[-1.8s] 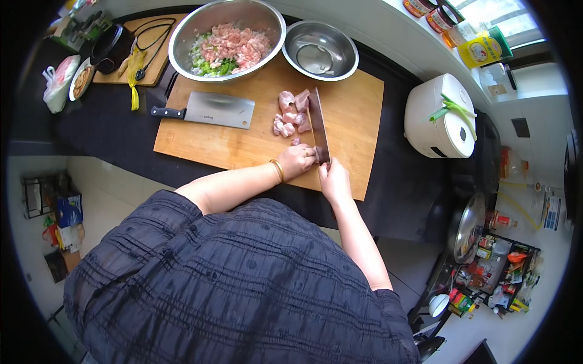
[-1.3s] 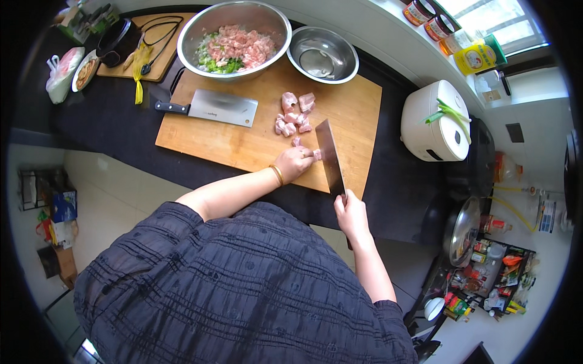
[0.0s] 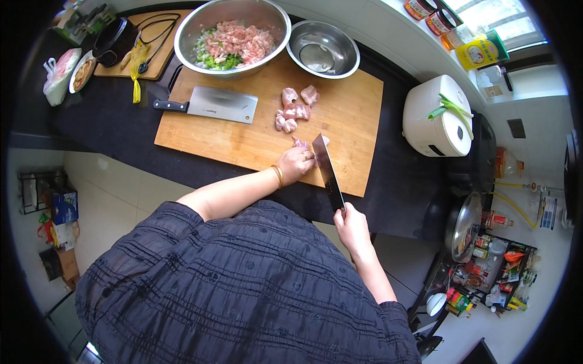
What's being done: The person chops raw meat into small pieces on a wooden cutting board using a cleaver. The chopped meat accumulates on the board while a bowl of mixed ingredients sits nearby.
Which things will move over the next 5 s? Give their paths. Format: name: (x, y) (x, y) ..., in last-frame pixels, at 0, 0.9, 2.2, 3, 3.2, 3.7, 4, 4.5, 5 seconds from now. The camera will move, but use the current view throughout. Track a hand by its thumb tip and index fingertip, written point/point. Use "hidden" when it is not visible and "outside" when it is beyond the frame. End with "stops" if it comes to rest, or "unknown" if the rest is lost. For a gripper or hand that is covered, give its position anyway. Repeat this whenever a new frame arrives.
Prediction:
cleaver with dark brown handle: (329, 177) (317, 152) (331, 168) (341, 158) (327, 170) (323, 161) (320, 156) (316, 146) (342, 156)
small piece of raw meat: (314, 156) (310, 156) (314, 154) (312, 155) (311, 155) (310, 151) (312, 155) (309, 151) (302, 144)
left hand: (312, 164)/(312, 163) (310, 165)/(312, 162) (311, 160)/(315, 156) (308, 162)/(313, 159) (307, 162)/(311, 159) (308, 161)/(310, 158) (305, 162)/(309, 158) (307, 158)/(309, 156) (300, 148)/(303, 140)
right hand: (338, 210)/(343, 214) (327, 185)/(332, 189) (345, 200)/(349, 202) (346, 194)/(348, 197) (341, 204)/(344, 206) (337, 194)/(341, 195) (335, 190)/(339, 191) (327, 175)/(331, 177) (346, 191)/(347, 199)

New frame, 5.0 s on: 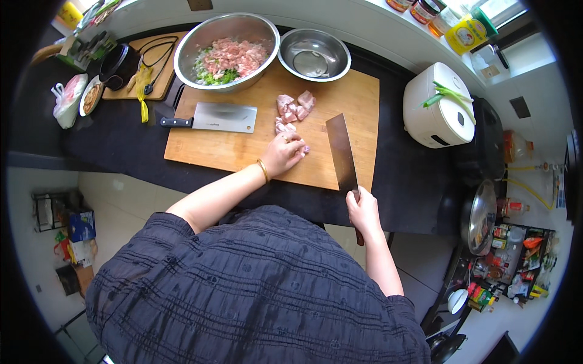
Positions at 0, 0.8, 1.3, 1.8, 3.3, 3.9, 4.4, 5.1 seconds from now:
cleaver with dark brown handle: (343, 157) (328, 168) (337, 160) (337, 166) (314, 148) (321, 159) (329, 161) (317, 155)
small piece of raw meat: (303, 148) (311, 156) (314, 157) (314, 153) (309, 151) (310, 155) stops
left hand: (302, 153)/(303, 145) (307, 163)/(309, 160) (308, 164)/(312, 160) (310, 162)/(314, 158) (305, 157)/(306, 153) (307, 161)/(307, 158) (306, 164)/(309, 160) (307, 169)/(309, 163)
right hand: (351, 191)/(353, 198) (344, 201)/(350, 205) (351, 192)/(357, 197) (353, 200)/(359, 205) (332, 177)/(337, 179) (340, 189)/(345, 190) (344, 190)/(346, 189) (336, 186)/(341, 188)

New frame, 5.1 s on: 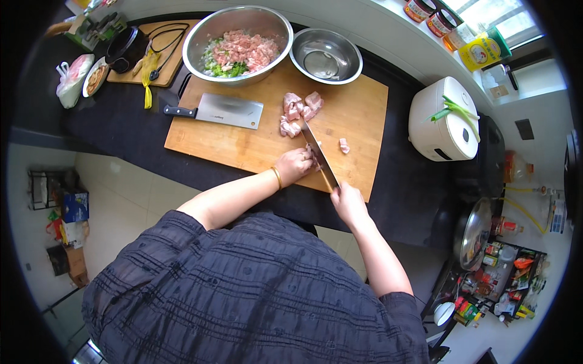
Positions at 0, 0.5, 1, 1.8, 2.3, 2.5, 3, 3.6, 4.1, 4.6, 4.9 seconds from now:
cleaver with dark brown handle: (320, 157) (342, 154) (327, 173) (321, 160) (336, 154) (322, 166) (321, 154) (319, 171) (304, 152) (358, 152) (345, 157)
small piece of raw meat: (312, 158) (313, 159) (312, 161) (308, 155) (305, 148) (301, 150) (301, 151) (300, 155) (297, 161) (321, 142) (312, 142)
left hand: (308, 170)/(311, 164) (308, 166)/(313, 163) (304, 166)/(307, 163) (302, 166)/(302, 163) (296, 157)/(295, 151) (297, 159)/(297, 153) (294, 164)/(295, 162) (298, 162)/(298, 159) (289, 169)/(289, 166) (319, 153)/(325, 145) (310, 147)/(307, 145)
right hand: (336, 189)/(340, 192) (351, 190)/(353, 192) (346, 205)/(351, 207) (339, 191)/(343, 193) (348, 188)/(352, 192) (339, 198)/(344, 201) (333, 182)/(336, 185) (335, 201)/(340, 204) (320, 182)/(324, 185) (359, 188)/(359, 191) (346, 188)/(350, 192)

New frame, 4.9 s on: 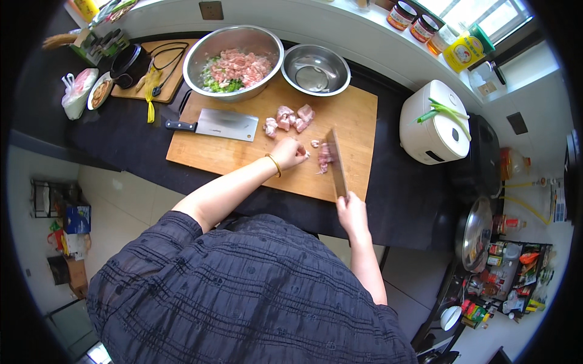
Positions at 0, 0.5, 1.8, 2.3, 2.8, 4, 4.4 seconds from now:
cleaver with dark brown handle: (338, 167) (311, 180) (331, 170) (326, 170) (322, 170) (318, 174) (310, 159)
fatty chunk of raw meat: (271, 127) (271, 126) (284, 165) (283, 157) (282, 154) (288, 152) (289, 149)
pile of chopped meat bits: (324, 155) (315, 146) stops
left hand: (304, 159)/(302, 156) (276, 135)/(275, 124) (294, 174)/(293, 161) (298, 160)/(293, 152) (301, 166)/(300, 162) (302, 169)/(299, 167) (290, 165)/(289, 162)
right hand: (341, 196)/(345, 200) (328, 209)/(334, 215) (337, 202)/(342, 208) (337, 202)/(342, 210) (336, 202)/(343, 208) (334, 204)/(340, 207) (325, 188)/(330, 190)

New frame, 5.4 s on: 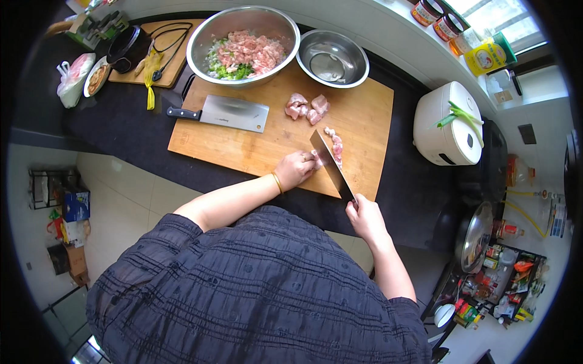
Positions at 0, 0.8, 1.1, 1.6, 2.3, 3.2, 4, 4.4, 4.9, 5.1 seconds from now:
cleaver with dark brown handle: (333, 169) (312, 147) (321, 158) (323, 152) (319, 164) (301, 134) (325, 171) (324, 170) (318, 163) (309, 146)
fatty chunk of raw meat: (316, 159) (310, 160) (309, 161) (308, 156) (306, 158) (300, 148) (303, 155) stops
left hand: (313, 169)/(316, 164) (309, 170)/(310, 165) (305, 167)/(304, 163) (311, 161)/(304, 156) (303, 163)/(303, 159) (297, 160)/(297, 157) (306, 173)/(308, 169) stops
right hand: (350, 203)/(355, 205) (329, 177)/(333, 178) (340, 189)/(344, 189) (338, 186)/(341, 190) (336, 196)/(340, 198) (317, 167)/(321, 167) (341, 203)/(344, 206) (342, 203)/(346, 205) (336, 193)/(340, 196) (326, 179)/(330, 181)

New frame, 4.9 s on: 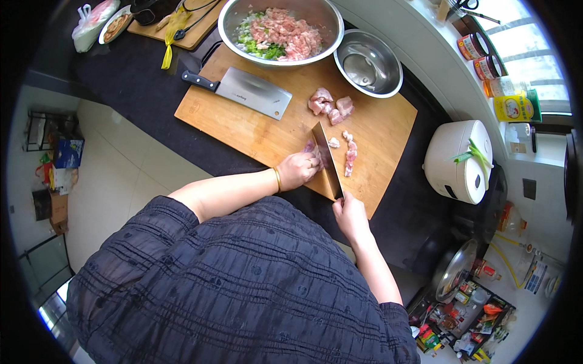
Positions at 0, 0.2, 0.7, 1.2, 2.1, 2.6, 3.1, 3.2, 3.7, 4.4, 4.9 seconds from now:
cleaver with dark brown handle: (328, 164) (323, 145) (320, 140) (346, 157) (329, 173) (315, 142) (313, 136) (321, 156) (337, 163) (323, 168) (349, 164)
left hand: (310, 174)/(321, 167) (312, 173)/(320, 166) (313, 170)/(319, 165) (315, 167)/(319, 163) (310, 169)/(316, 165) (312, 170)/(317, 166) (312, 169)/(316, 165) (311, 168)/(315, 164) (310, 162)/(311, 158) (310, 166)/(312, 160) (310, 158)/(307, 153)
right hand: (338, 199)/(342, 202) (332, 182)/(335, 185) (327, 179)/(331, 181) (344, 194)/(343, 196) (342, 210)/(345, 212) (328, 180)/(331, 181) (324, 176)/(328, 178) (331, 190)/(334, 191) (340, 198)/(341, 202) (332, 204)/(335, 206) (348, 199)/(348, 200)

